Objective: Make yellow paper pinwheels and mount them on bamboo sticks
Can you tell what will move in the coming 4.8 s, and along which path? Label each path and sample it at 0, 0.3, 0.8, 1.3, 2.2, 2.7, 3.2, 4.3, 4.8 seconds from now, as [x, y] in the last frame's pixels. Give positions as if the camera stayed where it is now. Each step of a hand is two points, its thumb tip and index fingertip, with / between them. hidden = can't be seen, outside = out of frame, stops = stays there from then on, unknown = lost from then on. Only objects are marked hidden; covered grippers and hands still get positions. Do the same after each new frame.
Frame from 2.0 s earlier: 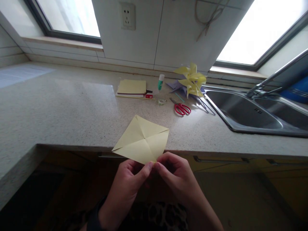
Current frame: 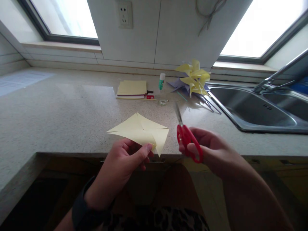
yellow paper square with diagonal slits: [142, 130] [143, 125] [145, 123] [145, 126] [141, 126] stops
red-handled scissors: [185, 134] [190, 147] [173, 140] [173, 141] [176, 162] stops
left hand: [153, 144]/[152, 153] [152, 140]/[150, 148] [154, 145]/[155, 144] [153, 143]/[154, 151] [148, 140]/[148, 150] stops
right hand: [187, 145]/[180, 138] [172, 152]/[174, 154] [155, 149]/[162, 145] [155, 149]/[164, 145] [169, 180]/[182, 173] [169, 182]/[182, 175] stops

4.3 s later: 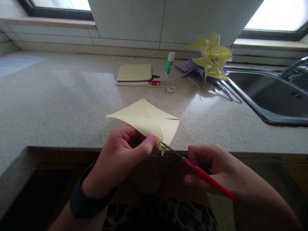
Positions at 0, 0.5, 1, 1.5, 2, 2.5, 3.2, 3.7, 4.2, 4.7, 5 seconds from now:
yellow paper square with diagonal slits: [148, 119] [148, 118] [148, 117] [147, 117] [145, 116] [137, 115] [132, 116] [131, 116] [134, 118] [147, 124] [150, 124]
red-handled scissors: [194, 168] [193, 166] [193, 166] [192, 166] [189, 166] [178, 167] [175, 166] [172, 167] [188, 162] [231, 137] [202, 146]
left hand: [160, 136]/[157, 146] [158, 135]/[157, 147] [158, 135]/[157, 146] [157, 136]/[155, 146] [155, 129]/[153, 139] [149, 127]/[151, 134] [148, 125]/[150, 130] [147, 124]/[148, 130] [146, 128]/[149, 140] [161, 141]/[160, 149] [164, 141]/[164, 145]
right hand: [183, 189]/[198, 176] [183, 188]/[197, 176] [182, 186]/[197, 175] [181, 185]/[196, 174] [174, 180]/[195, 174] [162, 176]/[185, 176] [159, 174]/[182, 177] [155, 174]/[177, 178] [168, 168]/[185, 173] [191, 136]/[195, 142] [179, 156]/[189, 156]

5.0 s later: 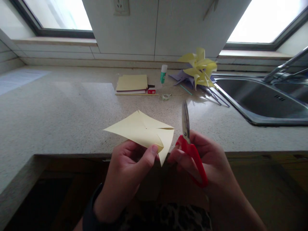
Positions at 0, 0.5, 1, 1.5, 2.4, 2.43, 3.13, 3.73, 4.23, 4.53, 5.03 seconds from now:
yellow paper square with diagonal slits: [145, 129] [150, 124] [150, 125] [150, 126] [151, 126] [151, 126] [150, 125] [152, 128] [150, 134] [149, 135] [152, 137]
red-handled scissors: [188, 146] [192, 169] [191, 170] [190, 170] [189, 171] [189, 171] [199, 165] [209, 159] [193, 154] [189, 159] [192, 162]
left hand: [158, 144]/[159, 147] [156, 140]/[156, 144] [155, 140]/[158, 142] [155, 141]/[157, 144] [155, 141]/[156, 145] [155, 142]/[157, 145] [152, 136]/[152, 144] [162, 149]/[158, 143] [164, 165]/[158, 159] [165, 169]/[159, 163] [160, 162]/[160, 170]
right hand: [169, 155]/[178, 155] [190, 193]/[197, 175] [188, 192]/[196, 176] [188, 191]/[196, 176] [188, 195]/[197, 178] [188, 195]/[197, 178] unknown

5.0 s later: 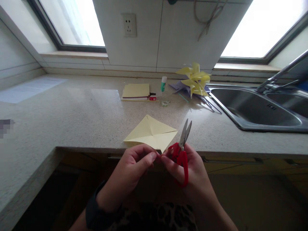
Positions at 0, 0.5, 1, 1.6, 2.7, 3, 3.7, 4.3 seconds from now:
yellow paper square with diagonal slits: [152, 134] [153, 132] [153, 132] [149, 142] [152, 141] [152, 142] [152, 140] [150, 140]
red-handled scissors: [181, 153] [183, 159] [187, 162] [195, 163] [181, 166] [182, 169] [177, 176] [173, 171]
left hand: [157, 153]/[156, 161] [151, 151]/[160, 167] [152, 148]/[159, 161] [133, 155]/[134, 162] [149, 168]/[155, 171] [150, 165]/[153, 173] [150, 160]/[150, 171] [152, 162]/[153, 175]
right hand: [162, 157]/[168, 155] [168, 159]/[173, 162] [174, 163]/[180, 166] [182, 159]/[183, 162] [166, 166]/[171, 168] [164, 172]/[170, 169] [160, 177]/[166, 170] [157, 174]/[165, 168]

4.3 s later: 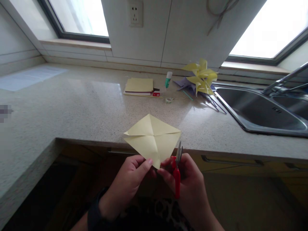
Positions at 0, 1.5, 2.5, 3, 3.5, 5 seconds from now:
yellow paper square with diagonal slits: [154, 136] [154, 138] [153, 137] [151, 129] [150, 119] [151, 122]
red-handled scissors: [177, 169] [174, 161] [174, 159] [177, 150] hidden [177, 163]
left hand: [155, 159]/[155, 172] [157, 162]/[159, 165] [159, 164]/[157, 168] [156, 147]/[152, 157] [155, 134]/[151, 142] [156, 139]/[151, 145]
right hand: [160, 171]/[168, 166] [157, 171]/[167, 165] [158, 169]/[166, 164] [163, 157]/[170, 156] unknown

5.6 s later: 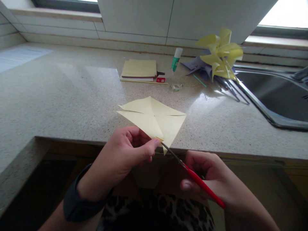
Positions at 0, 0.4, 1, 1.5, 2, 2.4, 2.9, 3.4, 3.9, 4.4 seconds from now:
yellow paper square with diagonal slits: [154, 117] [155, 117] [149, 116] [145, 117] [142, 117] [142, 117] [142, 117] [142, 117] [140, 119] [139, 118]
red-handled scissors: [190, 172] [190, 172] [182, 174] [179, 174] [178, 175] [176, 173] stops
left hand: [163, 141]/[155, 149] [162, 140]/[155, 148] [160, 134]/[153, 148] [157, 134]/[151, 150] [155, 134]/[149, 149] [155, 134]/[149, 150] [154, 135]/[149, 150] [153, 133]/[149, 148] stops
right hand: [180, 191]/[195, 180] [180, 187]/[195, 180] [167, 192]/[186, 183] [163, 191]/[182, 185] [161, 192]/[179, 184] [160, 191]/[178, 184] [159, 187]/[178, 185] [159, 185]/[177, 185] [158, 187]/[176, 185] [158, 184]/[175, 185]

